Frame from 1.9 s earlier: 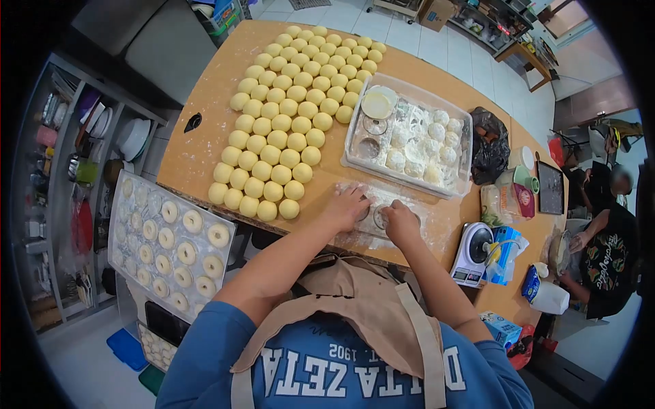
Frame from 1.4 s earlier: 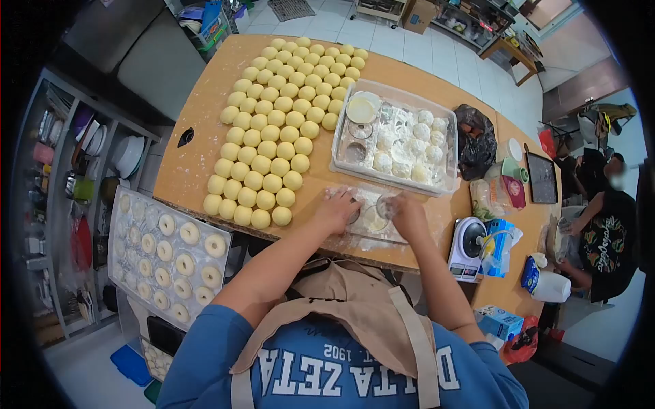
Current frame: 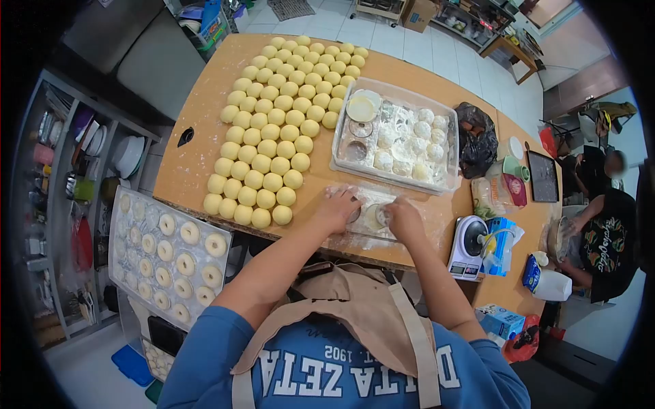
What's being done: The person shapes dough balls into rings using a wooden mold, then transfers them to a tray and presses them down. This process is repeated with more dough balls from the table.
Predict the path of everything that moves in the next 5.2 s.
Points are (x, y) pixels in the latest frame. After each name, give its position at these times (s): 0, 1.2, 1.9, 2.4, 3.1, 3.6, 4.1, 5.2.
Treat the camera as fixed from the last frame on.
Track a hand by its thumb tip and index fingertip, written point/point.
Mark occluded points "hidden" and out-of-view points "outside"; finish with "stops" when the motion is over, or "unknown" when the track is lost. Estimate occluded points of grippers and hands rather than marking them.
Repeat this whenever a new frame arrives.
floury three-hole dough mold: (372, 218) (377, 216) (372, 217) (376, 217) (314, 202) (332, 209) (368, 217) (365, 206)
small round dough press: (384, 216) (431, 221) stops
pale dough ring: (374, 217) (374, 217) (373, 216) (379, 217) (374, 218) (400, 216) (415, 209) (406, 191)
left hand: (341, 229)/(363, 200) (343, 235)/(365, 199) (342, 230)/(364, 199) (349, 237)/(363, 202) (306, 246)/(287, 209) (318, 249)/(307, 213) (354, 239)/(353, 202) (394, 180)/(393, 169)
right hand: (393, 215)/(386, 209) (440, 223)/(439, 211) (385, 222)/(380, 210) (422, 203)/(418, 192) (386, 219)/(387, 209) (400, 218)/(404, 207) (410, 216)/(421, 200) (402, 186)/(421, 163)

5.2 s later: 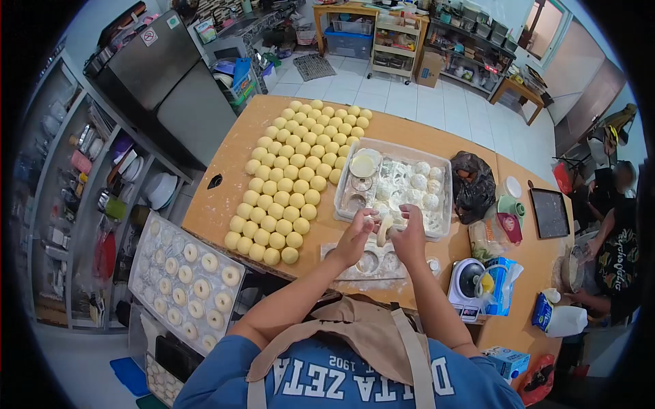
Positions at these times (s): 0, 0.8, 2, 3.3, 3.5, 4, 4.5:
pale dough ring: (384, 230) (384, 237) (184, 257) (164, 247) (164, 247) (169, 249) (169, 250)
left hand: (370, 220)/(375, 213) (370, 219)/(384, 213) (171, 259)/(184, 254) (150, 249)/(162, 243) (149, 246)/(163, 241) (150, 242)/(165, 238) (151, 241)/(165, 238)
right hand: (385, 228)/(402, 207) (386, 230)/(408, 198) (172, 246)/(178, 251) (156, 229)/(158, 234) (155, 229)/(158, 233) (156, 231)/(163, 236) (157, 233)/(163, 239)

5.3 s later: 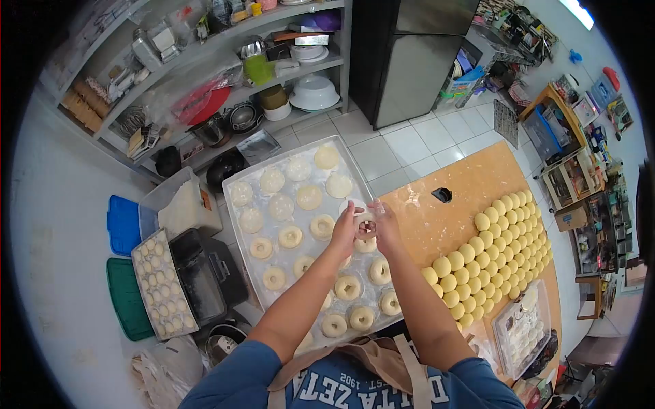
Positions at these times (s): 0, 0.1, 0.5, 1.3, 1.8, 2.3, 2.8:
pale dough ring: (365, 227) (361, 221) (353, 210) (351, 214) (354, 213) stops
left hand: (349, 201)/(363, 210) (343, 200)/(356, 206) (339, 186)/(344, 197) (348, 227)/(347, 213) (364, 239)/(361, 204) (361, 235)/(356, 201) (325, 229)/(307, 204)
right hand: (375, 200)/(368, 206) (371, 199)/(366, 204) (359, 193)/(361, 195) (360, 212)/(356, 208) (411, 230)/(411, 216) (479, 297)/(486, 286) (500, 363)/(510, 358)

